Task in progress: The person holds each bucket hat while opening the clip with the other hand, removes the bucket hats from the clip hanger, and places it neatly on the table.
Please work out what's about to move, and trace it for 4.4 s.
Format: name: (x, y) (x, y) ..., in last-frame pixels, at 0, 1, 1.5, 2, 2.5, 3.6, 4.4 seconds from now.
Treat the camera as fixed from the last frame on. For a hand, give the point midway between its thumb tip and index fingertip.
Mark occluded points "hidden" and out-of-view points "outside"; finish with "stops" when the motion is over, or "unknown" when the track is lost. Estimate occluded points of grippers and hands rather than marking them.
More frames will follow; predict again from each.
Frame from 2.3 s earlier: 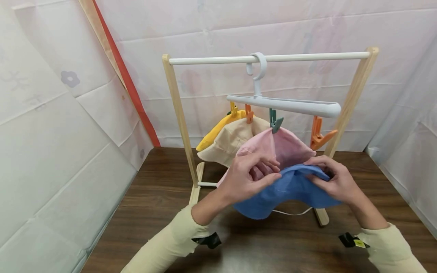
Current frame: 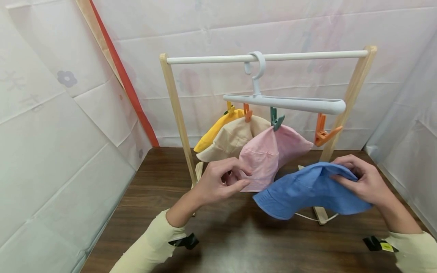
blue bucket hat: (313, 189) (335, 184) (342, 176) (350, 174) (356, 174) (359, 177) (360, 178)
left hand: (243, 179) (239, 180) (235, 179) (233, 179) (227, 178) (219, 169) (218, 164)
right hand: (330, 172) (349, 168) (355, 160) (361, 157) (366, 156) (367, 161) (368, 163)

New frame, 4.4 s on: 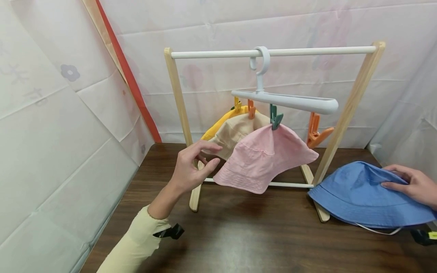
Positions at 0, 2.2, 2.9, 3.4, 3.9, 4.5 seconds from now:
left hand: (213, 156) (217, 152) stops
right hand: (379, 180) (376, 186) (374, 185) (372, 183) (373, 177) (374, 169)

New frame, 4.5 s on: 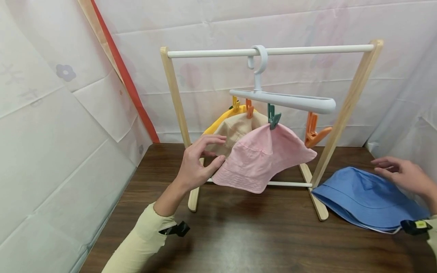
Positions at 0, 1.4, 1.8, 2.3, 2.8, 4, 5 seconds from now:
left hand: (218, 150) (219, 150) (219, 146) (220, 141) (223, 141) (225, 142) (238, 138)
right hand: (372, 167) (355, 147) (353, 144) (348, 145) (343, 149) (324, 149) (306, 147)

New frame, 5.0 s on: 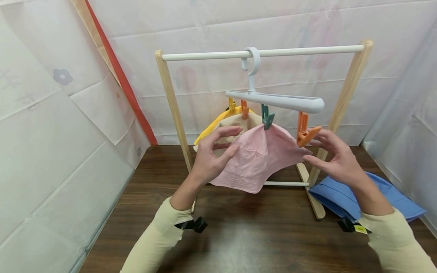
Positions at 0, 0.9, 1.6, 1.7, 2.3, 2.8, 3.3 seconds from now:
left hand: (233, 138) (242, 133) (249, 129) (249, 128) (253, 130) stops
right hand: (301, 146) (286, 144) (280, 144) (279, 144) (273, 142) stops

